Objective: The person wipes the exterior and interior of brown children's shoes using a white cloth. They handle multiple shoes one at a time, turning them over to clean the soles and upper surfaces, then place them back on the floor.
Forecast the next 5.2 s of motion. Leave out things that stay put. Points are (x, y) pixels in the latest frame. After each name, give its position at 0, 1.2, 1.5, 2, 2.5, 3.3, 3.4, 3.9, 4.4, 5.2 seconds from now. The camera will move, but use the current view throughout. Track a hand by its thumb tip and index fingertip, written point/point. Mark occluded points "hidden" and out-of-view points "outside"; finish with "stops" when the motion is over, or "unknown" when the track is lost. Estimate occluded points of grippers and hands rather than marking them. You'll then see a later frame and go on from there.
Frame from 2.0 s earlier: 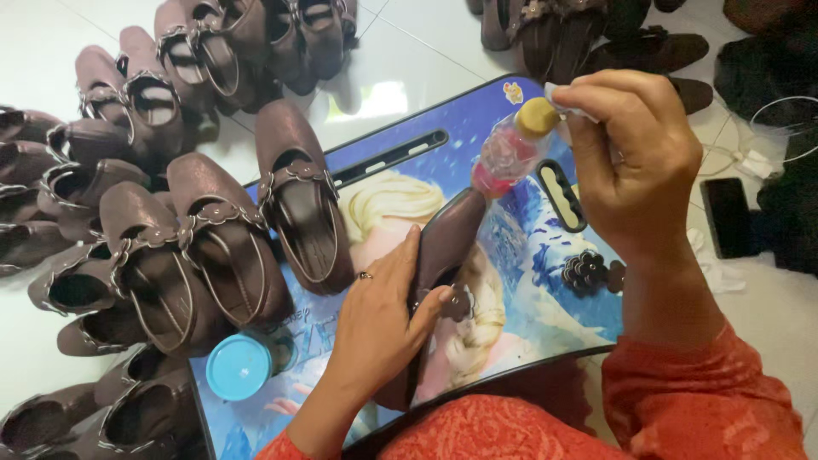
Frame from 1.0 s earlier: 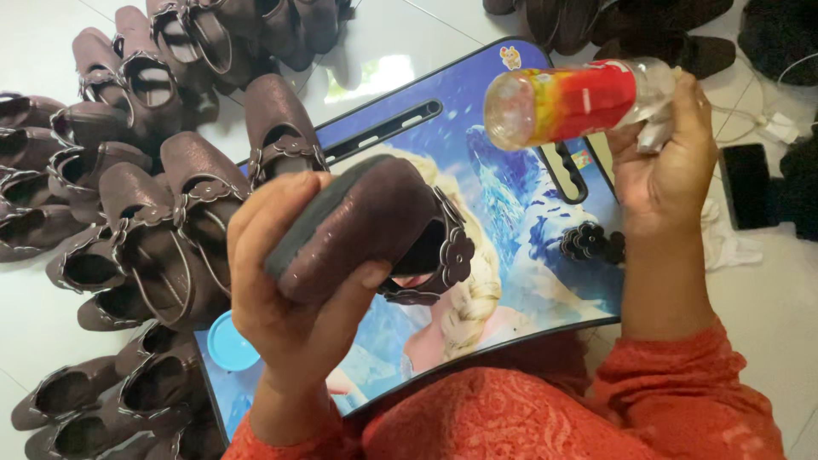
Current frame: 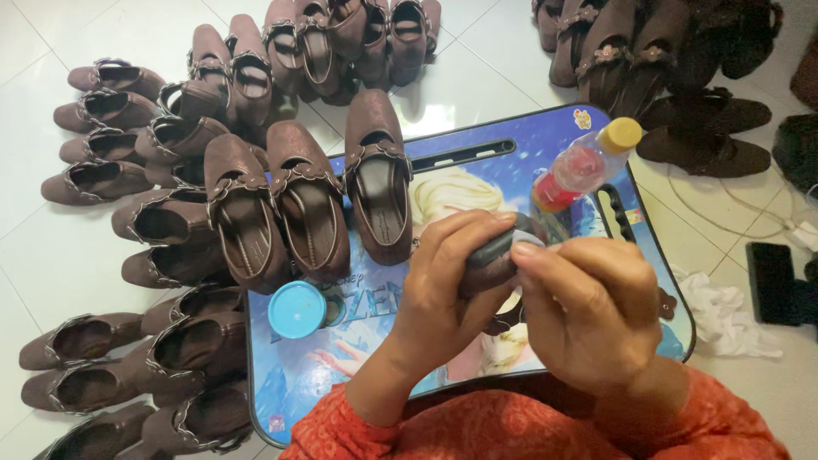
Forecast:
brown shoe with flower strap: (496, 262) (522, 270) (477, 262) (441, 259) (432, 296) (479, 329) (475, 328) (485, 332) (487, 329) (501, 329)
small white cloth: (525, 241) (555, 233) (520, 242) (503, 268) (533, 213) (514, 273) (515, 333) (520, 257) (554, 369) (506, 367)
left hand: (515, 280)/(500, 220) (530, 288)/(513, 234) (503, 272)/(450, 211) (485, 269)/(432, 213) (344, 239)/(402, 228) (434, 204)/(485, 221) (430, 205)/(485, 223) (445, 206)/(491, 229) (447, 213)/(494, 238) (466, 222)/(473, 212)
right hand: (535, 256)/(536, 245) (563, 245)/(570, 236) (525, 235)/(533, 216) (466, 246)/(467, 235) (528, 208)/(530, 200) (496, 276)/(490, 262) (496, 331)/(487, 315) (512, 268)/(512, 259) (531, 365)/(523, 355) (519, 381)/(517, 367)

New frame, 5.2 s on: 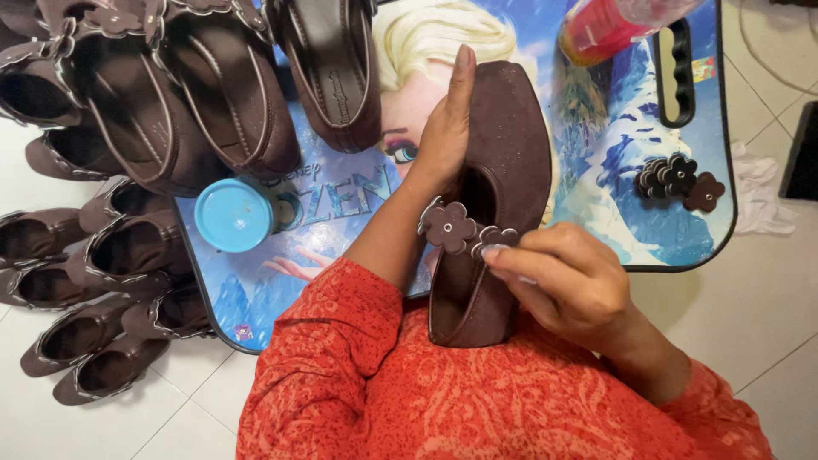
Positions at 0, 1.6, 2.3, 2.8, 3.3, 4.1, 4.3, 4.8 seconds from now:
brown shoe with flower strap: (492, 204) (467, 155) (469, 147) (469, 89) (495, 58) (480, 67) (417, 134) (382, 183)
plastic bottle with yellow cap: (616, 23) hidden hidden outside (675, 1) stops
small white cloth: (496, 256) hidden hidden (781, 45) (499, 170) (541, 152) (591, 99) (498, 128)
left hand: (457, 69)/(467, 55) (434, 266)/(424, 227) (489, 296)/(462, 275) (438, 158)/(464, 131) (465, 128)/(485, 95) (445, 140)/(452, 88) (332, 168)/(375, 128) (255, 227)/(312, 192)

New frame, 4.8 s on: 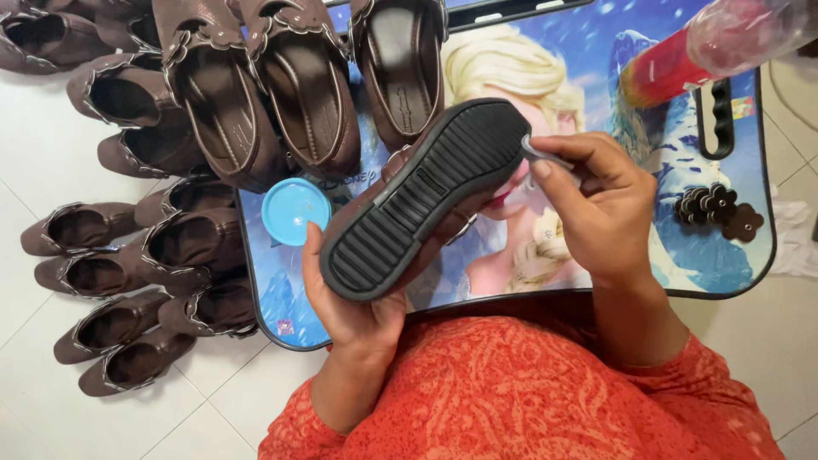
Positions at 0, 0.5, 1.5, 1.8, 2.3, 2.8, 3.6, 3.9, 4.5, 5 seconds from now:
brown shoe with flower strap: (426, 198) (416, 196) (427, 199) (469, 235) (459, 233) (471, 234) (495, 246) (493, 244) (494, 230) (501, 229)
small white cloth: (542, 152) (456, 185) (565, 155) (579, 158) (497, 240) (563, 174) (605, 187) (559, 240) hidden hidden
left hand: (304, 231)/(360, 202) (287, 246)/(325, 216) (295, 253)/(340, 227) (416, 327)/(406, 309) (395, 313)/(391, 301) (421, 343)/(409, 315) (442, 323)/(342, 293) (439, 314)/(336, 294) (454, 316)/(357, 281) (459, 317)/(364, 277)
right hand: (535, 170)/(535, 144) (476, 195)/(472, 184) (574, 165)/(575, 147) (579, 171)/(581, 151) (524, 232)/(515, 224) (576, 184)/(569, 173) (610, 210)/(601, 200) (569, 245)/(563, 232) (503, 300)/(492, 292) (500, 303)/(483, 291)

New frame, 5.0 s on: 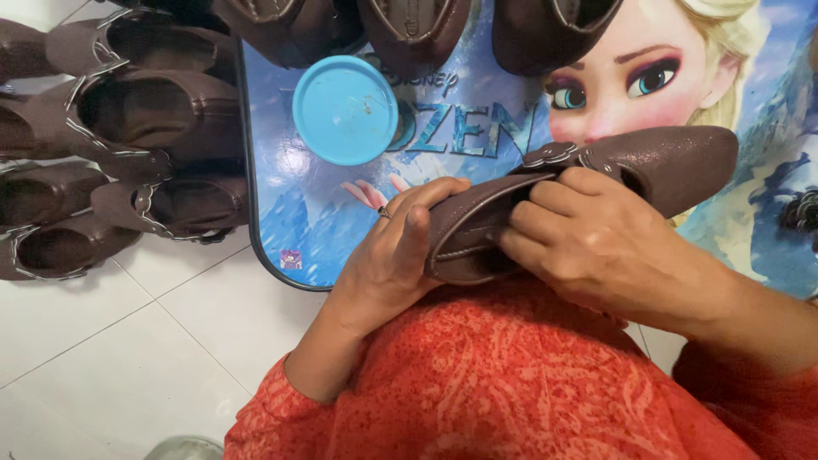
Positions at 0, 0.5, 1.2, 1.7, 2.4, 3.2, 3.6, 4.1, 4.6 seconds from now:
brown shoe with flower strap: (588, 179) (592, 177) (571, 194) (583, 182) (577, 178) (602, 186) (591, 176) (572, 182) (580, 181)
small white cloth: hidden hidden (737, 201) hidden hidden (609, 228) (549, 205) (618, 186) (614, 221)
left hand: (478, 263)/(415, 212) (483, 270)/(420, 210) (470, 277)/(348, 147) (470, 259)/(372, 172) (464, 257)/(413, 151) (524, 218)/(564, 90) (523, 165)/(580, 115) (505, 182)/(534, 91) (511, 160)/(546, 125)
right hand: (536, 259)/(518, 242) (547, 260)/(533, 239) (737, 194)/(745, 181) (484, 232)/(481, 215) (552, 268)/(532, 239) (624, 219)/(626, 206) (542, 236)/(556, 224) (628, 186)/(640, 175) (627, 199)/(636, 194)

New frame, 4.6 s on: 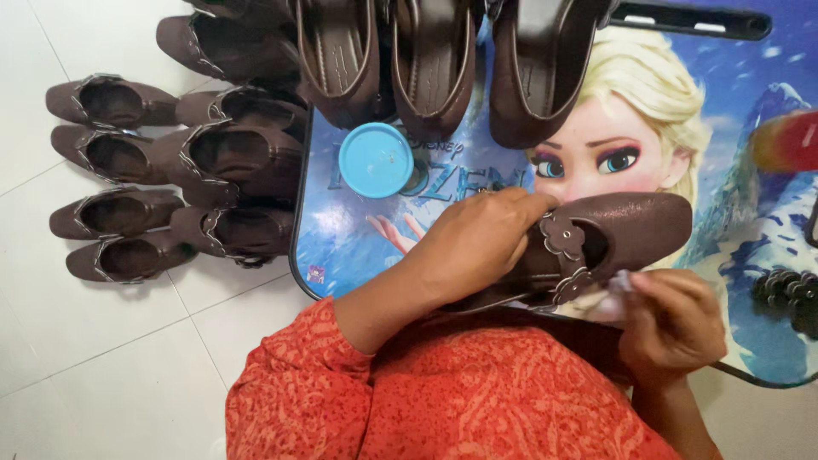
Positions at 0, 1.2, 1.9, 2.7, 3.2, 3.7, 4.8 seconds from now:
brown shoe with flower strap: (569, 245) outside (716, 133) stops
brown shoe with flower strap: (543, 64) (543, 64) outside (511, 270) (559, 249) (562, 247) (562, 241)
plastic bottle with yellow cap: (789, 141) (789, 141) outside outside outside outside outside
small white cloth: (616, 294) outside hidden hidden hidden hidden (510, 295)
left hand: (519, 227)/(549, 202) (673, 55)/outside (518, 132)/(515, 96) (384, 310)/(406, 296) (472, 307)/(474, 239) (558, 284)/(540, 254) (542, 221)/(539, 211)
right hand: (628, 275)/(635, 271) outside outside outside unknown

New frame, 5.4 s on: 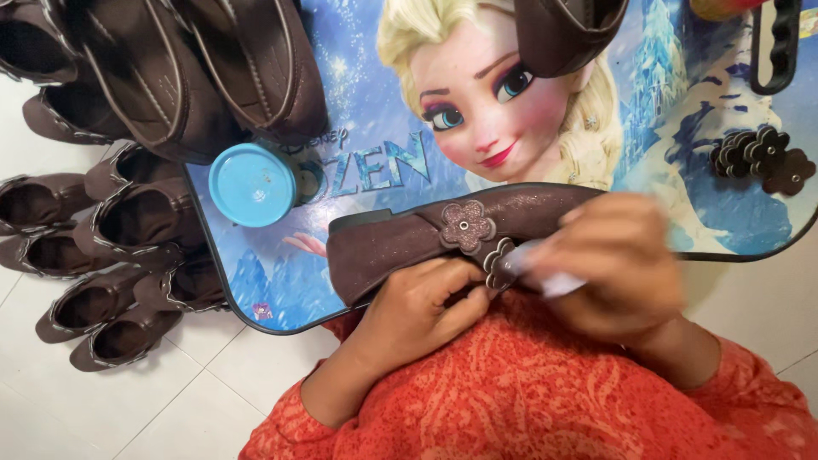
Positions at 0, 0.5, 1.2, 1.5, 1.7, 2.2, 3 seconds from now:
brown shoe with flower strap: (467, 236) (457, 239) (458, 227) (485, 230) (488, 214) (451, 196) (467, 194)
small white cloth: (543, 271) (478, 254) (649, 189) (543, 249) (572, 225) (571, 198) (610, 179)
left hand: (485, 296)/(476, 285) (488, 298)/(486, 285) (503, 300)/(459, 294) (521, 255)/(538, 176) (532, 235)/(556, 149) (509, 214)/(505, 140) (522, 184)/(510, 126)
right hand: (529, 266)/(528, 253) (514, 253)/(500, 237) (677, 160)/(677, 150) (544, 233)/(566, 223) (558, 212)/(578, 207) (573, 177)/(604, 174) (584, 155)/(609, 152)

